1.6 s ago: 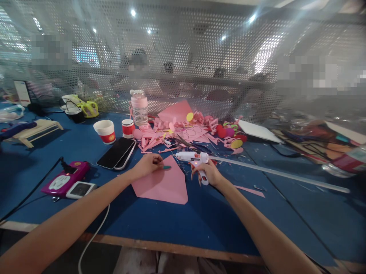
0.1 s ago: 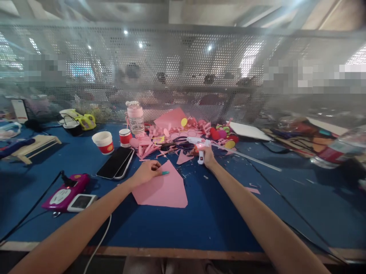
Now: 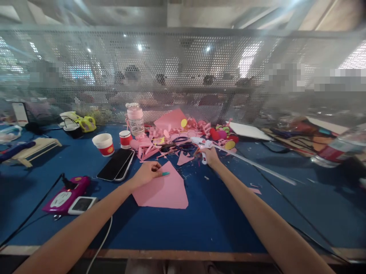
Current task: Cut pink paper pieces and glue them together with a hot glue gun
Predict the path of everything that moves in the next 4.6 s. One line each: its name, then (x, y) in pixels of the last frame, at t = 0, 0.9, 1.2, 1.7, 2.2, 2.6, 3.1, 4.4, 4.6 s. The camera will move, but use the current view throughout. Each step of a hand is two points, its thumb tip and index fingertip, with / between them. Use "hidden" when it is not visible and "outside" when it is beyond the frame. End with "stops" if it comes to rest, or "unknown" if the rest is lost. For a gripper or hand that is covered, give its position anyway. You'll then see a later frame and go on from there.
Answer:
white hot glue gun: (202, 146) (209, 157) (213, 159) stops
large cut pink paper sheet: (164, 189) (160, 189) (152, 179) (157, 188) (168, 203) (170, 203) (171, 205) (168, 203) (168, 203)
left hand: (168, 173)/(160, 172) (165, 174)/(157, 172) (155, 165)/(148, 164) (161, 172)/(155, 170) (172, 183)/(166, 175) (176, 186)/(167, 157) (176, 190)/(171, 168) (162, 166)/(164, 167) (162, 167)/(164, 166)

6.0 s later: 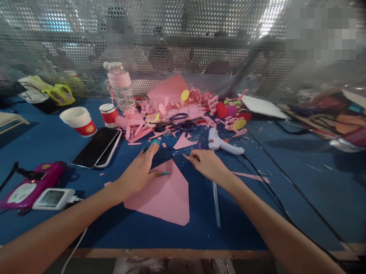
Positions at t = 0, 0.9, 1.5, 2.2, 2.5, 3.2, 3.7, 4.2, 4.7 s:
left hand: (163, 170)/(159, 140) (172, 181)/(172, 150) (170, 181)/(172, 152) (172, 182)/(166, 144) (173, 183)/(165, 143) (173, 184)/(165, 143) (165, 169)/(150, 129) (170, 191)/(169, 146) (170, 191)/(170, 147)
right hand: (187, 156)/(195, 165) (190, 156)/(199, 163) (197, 147)/(203, 159) (189, 154)/(201, 162) (186, 161)/(194, 166) (184, 162)/(188, 167) (198, 145)/(203, 154) (190, 161)/(199, 164) (189, 161)/(198, 163)

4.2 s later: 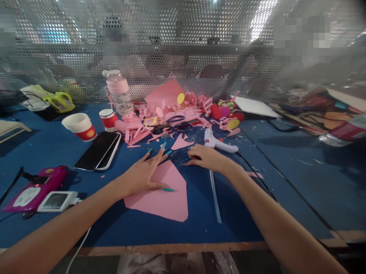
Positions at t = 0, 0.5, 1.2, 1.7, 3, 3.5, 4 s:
large cut pink paper sheet: (161, 196) (161, 195) (160, 194) (160, 193) (161, 192) (159, 188) (159, 185)
left hand: (169, 190)/(167, 146) (169, 189)/(167, 148) (162, 175)/(153, 134) (161, 170)/(155, 141) (167, 173)/(161, 162) (166, 170)/(165, 164) (166, 168)/(168, 160)
right hand: (188, 161)/(196, 163) (186, 161)/(195, 163) (189, 150)/(195, 155) (184, 163)/(188, 165) (187, 154)/(193, 157) (187, 151)/(191, 156) (186, 149)/(190, 153)

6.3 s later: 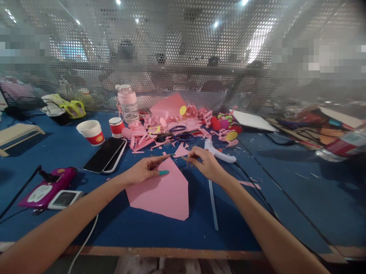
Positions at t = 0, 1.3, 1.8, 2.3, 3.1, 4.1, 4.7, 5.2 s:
large cut pink paper sheet: (162, 191) (160, 191) (163, 189) (163, 190) (164, 197) (158, 202) (152, 200) (151, 199)
left hand: (167, 174)/(171, 157) (166, 170)/(169, 158) (164, 170)/(167, 156) (160, 154)/(164, 152) (167, 164)/(167, 163) (163, 167)/(163, 166) (161, 167)/(160, 165) (162, 168)/(159, 166)
right hand: (187, 157)/(191, 162) (185, 157)/(188, 163) (185, 156)/(190, 162) (186, 157)/(188, 163) (185, 158)/(186, 165) (178, 160)/(177, 166) (176, 160)/(182, 171) (178, 158)/(180, 167)

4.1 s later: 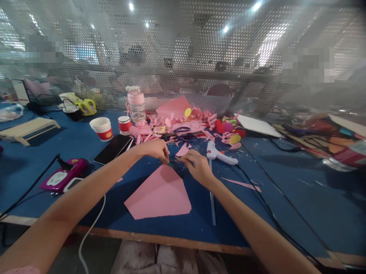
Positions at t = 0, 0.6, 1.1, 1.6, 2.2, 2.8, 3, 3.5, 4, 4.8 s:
large cut pink paper sheet: (161, 195) (155, 193) (154, 192) (153, 187) (152, 187) (155, 186) (156, 184) (155, 187) (155, 184) (158, 188)

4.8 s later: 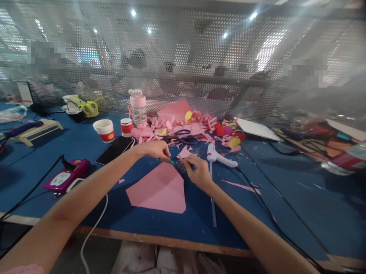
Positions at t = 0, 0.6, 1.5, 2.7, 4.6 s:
large cut pink paper sheet: (160, 190) (164, 188) (164, 195) (165, 194) (171, 199)
left hand: (170, 164)/(167, 164) (171, 160)/(168, 162) (167, 169)/(170, 166) (171, 168)/(171, 162) (171, 172)/(169, 170)
right hand: (181, 159)/(182, 168) (182, 159)/(183, 169) (180, 160)/(182, 169) (196, 147)/(191, 159) (182, 157)/(184, 163)

